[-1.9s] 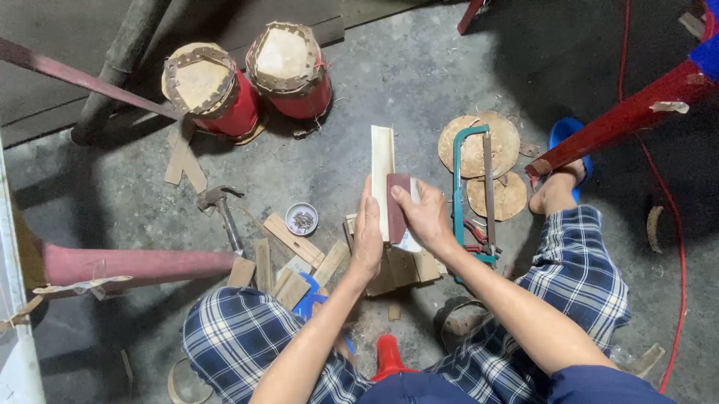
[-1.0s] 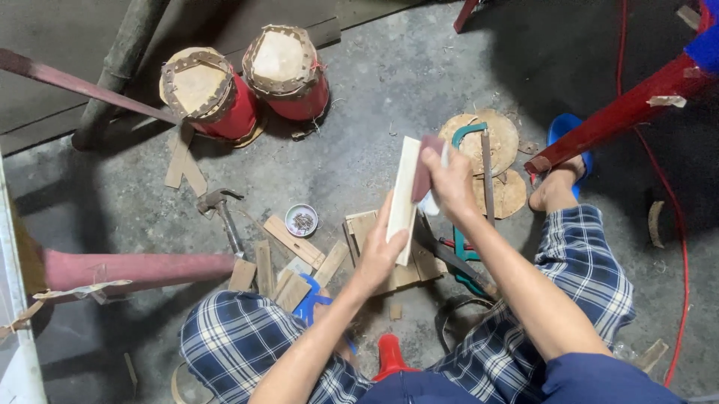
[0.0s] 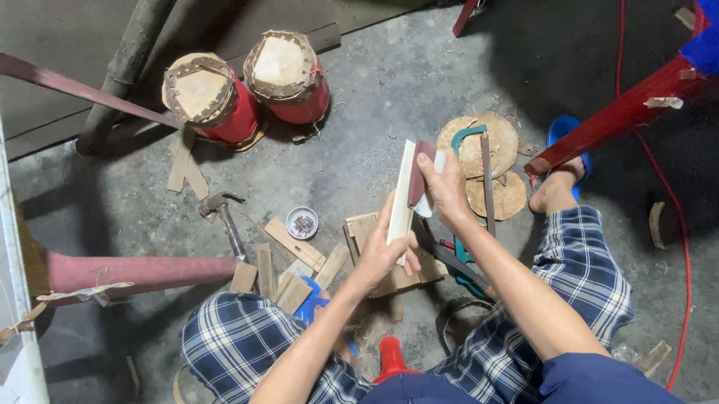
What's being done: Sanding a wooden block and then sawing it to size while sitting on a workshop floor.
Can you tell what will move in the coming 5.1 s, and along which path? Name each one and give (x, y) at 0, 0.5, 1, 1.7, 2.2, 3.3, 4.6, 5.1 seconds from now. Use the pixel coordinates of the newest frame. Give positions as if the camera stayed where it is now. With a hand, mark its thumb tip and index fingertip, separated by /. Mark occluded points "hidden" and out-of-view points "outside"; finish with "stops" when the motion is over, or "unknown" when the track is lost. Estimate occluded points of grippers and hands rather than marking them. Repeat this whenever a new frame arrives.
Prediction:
folded maroon sandpaper: (422, 176) (423, 176) (417, 186) (412, 190) (420, 181) (427, 169) (419, 183) (461, 162)
right hand: (418, 156)/(428, 163) (419, 155)/(429, 158) (411, 165)/(427, 172) (406, 170)/(421, 179) (415, 162)/(428, 169) (422, 147)/(437, 151) (412, 162)/(427, 166) (470, 142)/(481, 145)

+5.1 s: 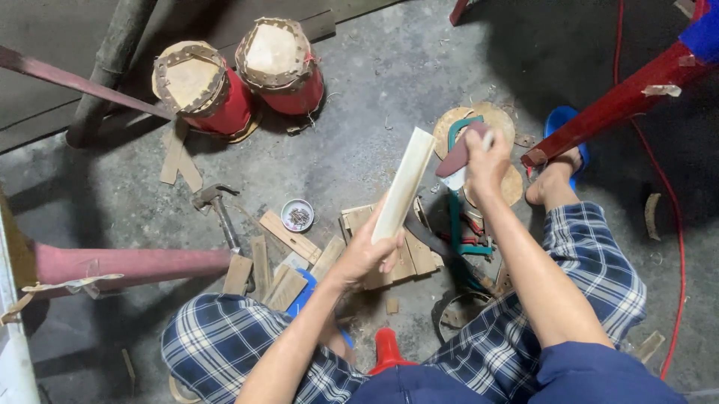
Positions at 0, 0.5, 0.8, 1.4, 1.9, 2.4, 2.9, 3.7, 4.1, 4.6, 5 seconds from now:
pale flat wooden strip: (402, 187) (389, 176) (386, 181) (389, 187) (398, 197) (395, 197) (382, 188) (393, 200) (394, 201) (399, 203) (390, 197)
folded maroon sandpaper: (460, 155) (467, 162) (444, 172) (409, 186) (427, 178) (422, 180) (404, 195) (421, 180) (424, 173) (430, 166) (412, 184)
left hand: (401, 240)/(389, 187) (391, 211)/(373, 176) (392, 215)/(382, 198) (399, 222)/(389, 190) (406, 228)/(393, 192) (407, 228)/(391, 192) (378, 204)/(379, 181) (385, 208)/(390, 190) (385, 210)/(392, 191) (391, 211)/(396, 191) (380, 205)/(386, 186)
right hand: (469, 134)/(480, 138) (469, 137)/(473, 141) (448, 144)/(446, 148) (402, 165)/(405, 169) (417, 157)/(422, 159) (410, 159)/(419, 160) (386, 184)/(393, 180) (407, 163)/(416, 164) (405, 149)/(415, 154) (423, 148)/(428, 152) (405, 167)/(409, 168)

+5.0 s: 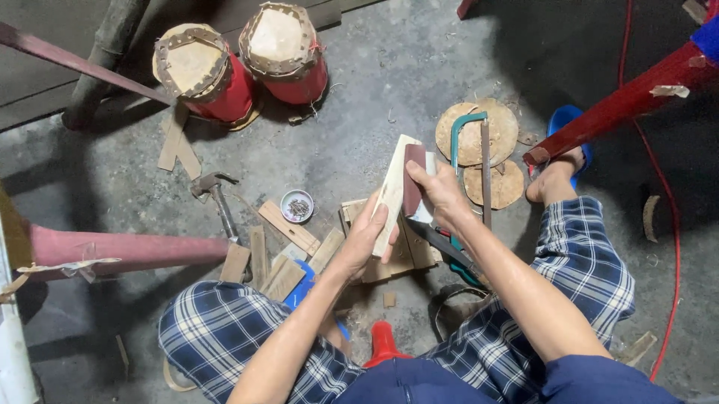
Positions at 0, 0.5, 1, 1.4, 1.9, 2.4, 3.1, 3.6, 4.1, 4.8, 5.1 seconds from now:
folded maroon sandpaper: (416, 182) (416, 181) (430, 169) (424, 176) (417, 184) (415, 192) (431, 170) (425, 172) (406, 193) (431, 176) (420, 187)
left hand: (383, 201)/(390, 183) (382, 202)/(390, 184) (388, 204)/(395, 188) (387, 203)/(394, 187) (382, 200)/(391, 185) (383, 197)/(392, 182) (391, 209)/(395, 190) (394, 211)/(394, 189) (405, 219)/(391, 186) (404, 226)/(395, 190) (394, 208)/(393, 189)
right hand: (409, 164)/(413, 165) (408, 164)/(412, 166) (422, 148)/(426, 150) (412, 160)/(420, 159) (409, 169)/(414, 169) (400, 173)/(408, 180) (421, 153)/(429, 154) (408, 153)/(420, 159) (387, 180)/(401, 183) (420, 160)/(440, 157) (405, 173)/(419, 171)

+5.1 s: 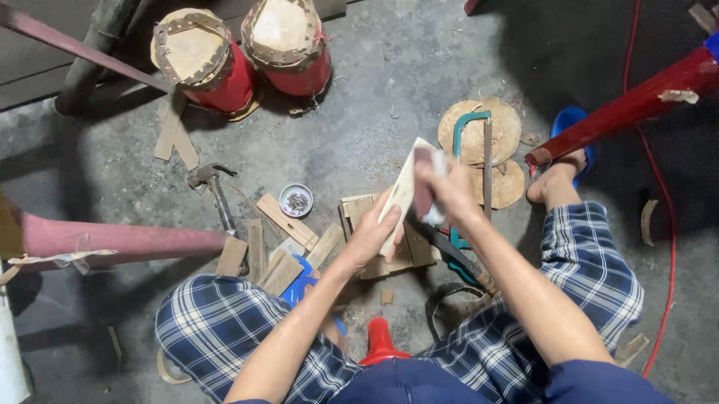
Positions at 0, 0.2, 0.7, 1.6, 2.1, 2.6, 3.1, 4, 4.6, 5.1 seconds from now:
pale flat wooden strip: (400, 196) (393, 192) (388, 182) (393, 191) (397, 195) (398, 197) (401, 196) (392, 199) (407, 201) (407, 198)
folded maroon sandpaper: (426, 184) (404, 213) (397, 227) (415, 195) (420, 183) (425, 179) (434, 171) (407, 205) (440, 164) (438, 166)
left hand: (399, 205)/(398, 186) (377, 192)/(393, 180) (364, 189)/(388, 172) (368, 190)/(388, 179) (376, 197)/(394, 182) (382, 198)/(397, 184) (381, 198)/(400, 185) (383, 199)/(395, 184) (394, 207)/(402, 189) (404, 217)/(404, 191)
right hand: (411, 170)/(425, 168) (380, 206)/(394, 204) (376, 227)/(389, 217) (402, 182)/(411, 184) (411, 166)/(421, 170) (414, 162)/(423, 162) (421, 153)/(430, 151) (387, 194)/(401, 192) (431, 145)/(440, 149) (428, 145)/(437, 147)

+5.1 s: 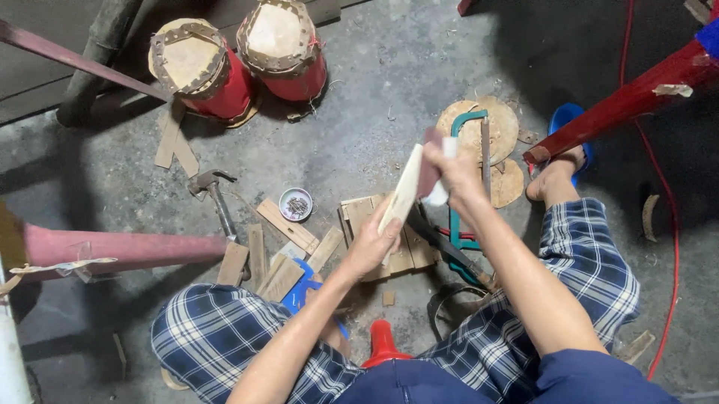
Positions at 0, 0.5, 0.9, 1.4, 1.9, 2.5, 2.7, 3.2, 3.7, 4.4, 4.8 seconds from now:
pale flat wooden strip: (403, 199) (400, 198) (401, 197) (404, 200) (395, 201) (397, 200) (392, 198) (392, 196) (398, 197) (383, 170) (375, 187)
folded maroon sandpaper: (434, 166) (427, 171) (429, 170) (431, 168) (416, 178) (425, 173) (410, 191) (412, 197) (432, 168) (403, 208) (395, 202)
left hand: (400, 217)/(400, 192) (403, 218)/(399, 190) (407, 218)/(399, 190) (404, 217)/(402, 192) (402, 216)/(395, 187) (393, 211)/(392, 189) (392, 209)/(390, 187) (388, 207)/(388, 184) (387, 205)/(392, 186) (383, 199)/(381, 179) (380, 189)/(355, 150)
right hand: (423, 145)/(432, 147) (414, 154)/(423, 154) (412, 152)/(426, 152) (419, 149)/(427, 153) (405, 159)/(416, 163) (411, 154)/(422, 159) (391, 178)/(407, 176) (395, 178)/(404, 180) (421, 144)/(427, 152) (395, 203)/(395, 195) (388, 207)/(395, 208)

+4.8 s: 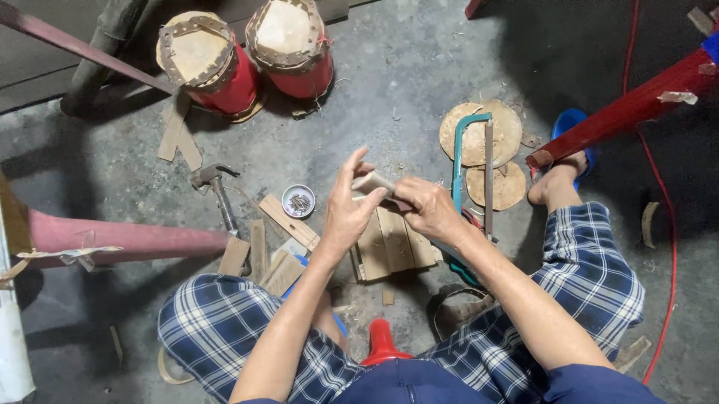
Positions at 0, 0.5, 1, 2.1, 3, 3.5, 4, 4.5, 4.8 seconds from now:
pale flat wooden strip: (381, 185) (363, 173) (400, 197) (400, 192) stops
folded maroon sandpaper: (400, 201) (424, 178) (444, 164) (434, 175) (402, 214) (404, 207) (407, 193) (402, 200) (405, 189)
left hand: (386, 187)/(363, 148) (312, 160)/(313, 162) (384, 208)/(395, 190) (382, 205)/(390, 187) (375, 196)/(388, 183) (376, 197)/(388, 186) (380, 201)/(389, 186) stops
right hand: (392, 205)/(399, 207) (418, 186)/(438, 188) (430, 155)/(437, 151) (421, 155)/(431, 169) (388, 203)/(404, 211) (394, 193)/(408, 205) (397, 177)/(406, 192) (389, 184)/(401, 198) (401, 174)/(409, 187)

